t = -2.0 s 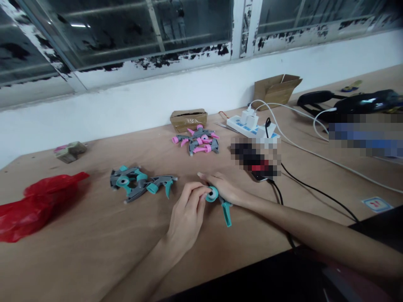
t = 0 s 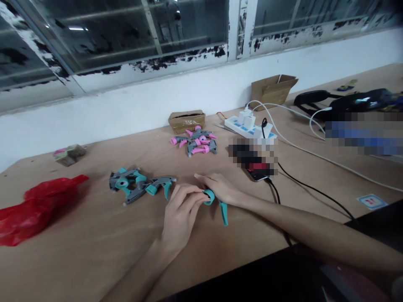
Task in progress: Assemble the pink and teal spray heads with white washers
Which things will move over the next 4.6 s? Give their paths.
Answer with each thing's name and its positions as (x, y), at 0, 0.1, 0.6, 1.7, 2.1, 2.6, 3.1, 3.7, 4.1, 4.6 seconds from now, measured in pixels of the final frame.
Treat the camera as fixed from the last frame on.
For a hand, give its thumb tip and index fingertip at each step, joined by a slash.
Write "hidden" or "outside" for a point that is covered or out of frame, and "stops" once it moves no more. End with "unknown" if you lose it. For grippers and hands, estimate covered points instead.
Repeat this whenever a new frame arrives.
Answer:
teal and grey spray head: (214, 198) (215, 192) (215, 191) (214, 195) (213, 194) (212, 196) (211, 196) (208, 205) (212, 199) (213, 207)
white washer: hidden hidden (194, 189) (206, 194) (205, 194) hidden hidden hidden (211, 194) (210, 202)
left hand: (201, 198)/(208, 199) (201, 199)/(207, 199) (193, 192)/(195, 188) (204, 197)/(207, 197) (205, 197)/(207, 197) (204, 200)/(206, 198) (204, 197)/(204, 198) (208, 202)/(205, 198) (212, 207)/(204, 192) (211, 206)/(211, 201)
right hand: (197, 173)/(209, 189) (199, 170)/(210, 186) (202, 168)/(210, 186) (198, 171)/(207, 191) (199, 171)/(207, 190) (197, 172)/(207, 191) (199, 172)/(208, 189) (200, 177)/(203, 197) (197, 174)/(207, 194) (194, 182)/(201, 200)

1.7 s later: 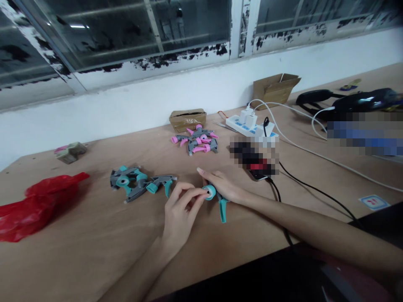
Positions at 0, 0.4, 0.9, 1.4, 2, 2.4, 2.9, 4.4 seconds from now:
teal and grey spray head: (215, 194) (214, 193) (213, 195) (212, 194) (208, 203) (213, 198) (213, 205) (160, 171)
pink and grey spray head: (206, 147) (206, 147) (206, 147) (206, 147) (206, 147) (206, 147) (206, 147) (216, 152)
white washer: (207, 192) (206, 192) hidden hidden hidden (212, 193) (211, 201) hidden
left hand: (204, 195)/(207, 195) (205, 195)/(207, 195) (205, 198)/(207, 197) (205, 195)/(205, 196) (209, 200)/(206, 197) (213, 206)/(205, 190) (212, 204)/(212, 200) (178, 187)/(179, 184)
right hand: (200, 170)/(207, 189) (200, 169)/(208, 189) (198, 171)/(208, 190) (200, 171)/(209, 187) (201, 175)/(204, 196) (198, 173)/(208, 192) (195, 180)/(202, 198) (210, 158)/(208, 149)

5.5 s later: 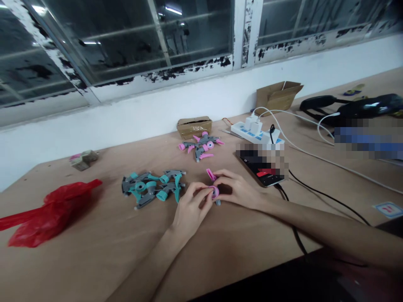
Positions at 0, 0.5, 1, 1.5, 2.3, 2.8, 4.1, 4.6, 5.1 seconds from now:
left hand: (211, 195)/(215, 190) (210, 193)/(213, 191) (212, 194)/(211, 197) (210, 192)/(213, 196) (204, 189)/(205, 188) (209, 191)/(211, 187) (215, 198)/(216, 198) (215, 199)/(216, 198) (214, 197)/(213, 198)
right hand: (214, 199)/(214, 190) (214, 198)/(212, 189) (215, 201)/(212, 192) (214, 203)/(212, 194) (219, 193)/(217, 182) (217, 201)/(216, 190) stops

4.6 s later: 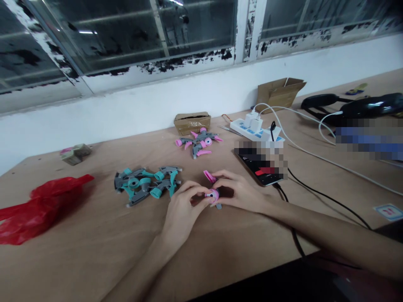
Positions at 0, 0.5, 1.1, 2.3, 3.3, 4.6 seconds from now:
pink and grey spray head: (215, 191) (215, 190) (215, 191) (216, 189) (133, 177) (143, 182)
pink and grey spray head: (198, 149) (198, 149) (198, 149) (198, 149) (198, 149) (218, 185)
left hand: (211, 198)/(212, 197) (209, 196)/(209, 197) (206, 199)/(209, 198) (212, 195)/(213, 194) (139, 179)/(138, 177) (223, 187)/(216, 171)
right hand: (213, 205)/(212, 194) (212, 202)/(212, 192) (213, 200)/(211, 193) (215, 197)/(212, 188) (214, 193)/(212, 180) (220, 193)/(215, 168)

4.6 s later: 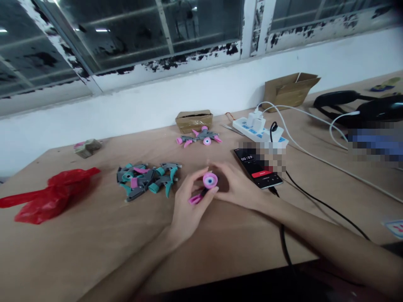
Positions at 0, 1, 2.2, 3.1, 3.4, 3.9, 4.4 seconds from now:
pink and grey spray head: (207, 186) (208, 186) (213, 185) (210, 184) (210, 186) (212, 204) (217, 221)
white washer: (210, 180) (212, 189) (209, 189) (209, 187) (208, 188) (213, 201) (221, 219)
left hand: (213, 188)/(208, 172) (206, 197)/(209, 194) (205, 195)/(213, 188) (203, 194)/(211, 185) (201, 193)/(210, 188) (206, 204)/(217, 201) (227, 237)/(225, 222)
right hand: (211, 194)/(208, 169) (215, 192)/(204, 186) (210, 192)/(212, 187) (209, 193)/(210, 184) (209, 197)/(205, 184) (217, 211)/(205, 209) (229, 227)/(219, 232)

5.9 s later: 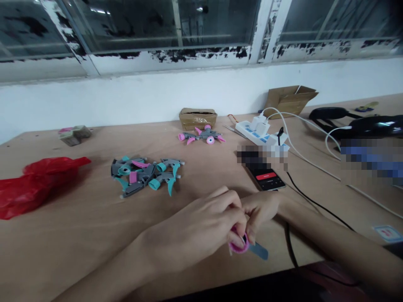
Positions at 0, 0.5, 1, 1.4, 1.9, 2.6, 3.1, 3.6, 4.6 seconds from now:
pink and grey spray head: (242, 242) (220, 186) (216, 186) (213, 193) (213, 194) (213, 194) (214, 193) (213, 192) (184, 177)
white washer: hidden (205, 183) (206, 186) (211, 197) (211, 197) (212, 198) (212, 197) (212, 195) hidden
left hand: (240, 238)/(242, 241) (204, 183)/(201, 187) (202, 187)/(205, 186) (208, 194)/(211, 197) (208, 196)/(208, 197) (210, 198)/(212, 197) (210, 199)/(214, 198) (207, 198)/(212, 195) (182, 179)/(179, 172)
right hand: (255, 248)/(239, 250) (221, 198)/(213, 190) (214, 200)/(212, 186) (211, 205)/(210, 193) (210, 206)/(210, 194) (211, 206)/(210, 196) (212, 206)/(211, 194) (211, 205)/(211, 192) (212, 203)/(216, 169)

